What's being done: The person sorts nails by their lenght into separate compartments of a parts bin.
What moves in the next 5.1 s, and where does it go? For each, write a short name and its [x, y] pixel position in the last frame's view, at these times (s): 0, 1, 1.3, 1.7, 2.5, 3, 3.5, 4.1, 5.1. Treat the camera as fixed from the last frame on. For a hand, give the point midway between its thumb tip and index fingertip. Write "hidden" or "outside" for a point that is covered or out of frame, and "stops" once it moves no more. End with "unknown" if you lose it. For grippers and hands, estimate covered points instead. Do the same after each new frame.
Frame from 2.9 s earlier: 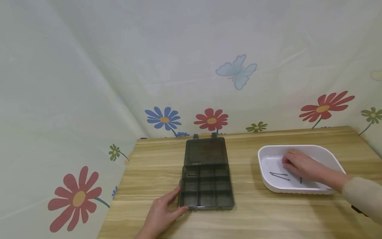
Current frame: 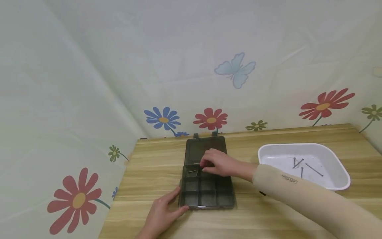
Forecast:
short metal nail: [294, 162] [294, 162] [294, 162] [294, 162] [294, 162] [292, 159] [282, 162] [281, 166] [272, 157]
right hand: [199, 167] [248, 154] [266, 152] [280, 155] [289, 164] [285, 163] [278, 163] [275, 166] [267, 158]

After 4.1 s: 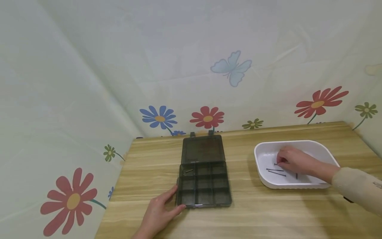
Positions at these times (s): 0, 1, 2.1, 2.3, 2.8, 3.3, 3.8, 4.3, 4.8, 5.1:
short metal nail: [277, 164] [268, 155] [205, 160] [197, 163] [186, 167] [187, 170] [189, 173] stops
right hand: [271, 164] [263, 156] [204, 160] [196, 162] [185, 165] [185, 166] [197, 163] [226, 155] [256, 145] [271, 143]

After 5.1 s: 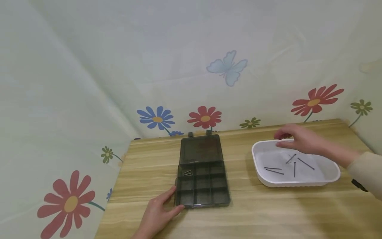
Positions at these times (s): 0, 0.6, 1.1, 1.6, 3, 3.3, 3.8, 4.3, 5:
long metal nail: [273, 168] [273, 168] [273, 168] [273, 168] [270, 166] [270, 162] [266, 152] [248, 149] [216, 154]
right hand: [268, 142] [278, 149] [270, 162] [265, 168] [267, 165] [267, 164] [262, 155] [247, 150] [218, 155]

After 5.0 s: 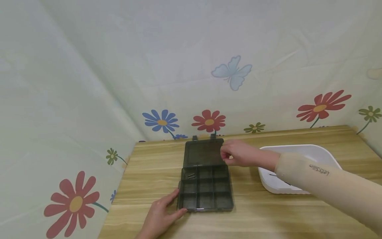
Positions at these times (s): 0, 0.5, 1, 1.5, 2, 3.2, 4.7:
long metal nail: [220, 157] [207, 165] [202, 168] [203, 173] [204, 177] stops
right hand: [221, 158] [209, 165] [204, 168] [205, 168] [206, 166] [247, 159] [272, 175]

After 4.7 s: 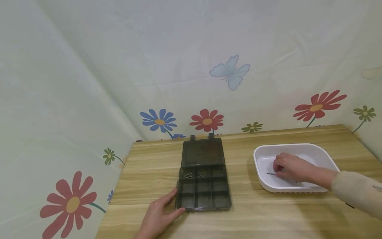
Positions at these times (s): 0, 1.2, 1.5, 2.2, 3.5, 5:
long metal nail: [273, 174] [260, 157] [247, 152] [211, 162] [202, 172] [203, 174]
right hand: [269, 174] [257, 159] [245, 153] [210, 161] [202, 168] [253, 151]

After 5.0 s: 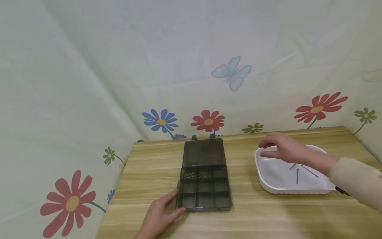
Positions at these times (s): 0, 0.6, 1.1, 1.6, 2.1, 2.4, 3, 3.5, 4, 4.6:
long metal nail: [293, 166] [293, 166] [293, 166] [293, 166] [294, 164] [292, 166] [291, 167] [289, 166] [285, 162] [278, 154]
right hand: [254, 152] [271, 154] [281, 161] [284, 166] [284, 167] [284, 167] [284, 168] [282, 166] [278, 162] [270, 154]

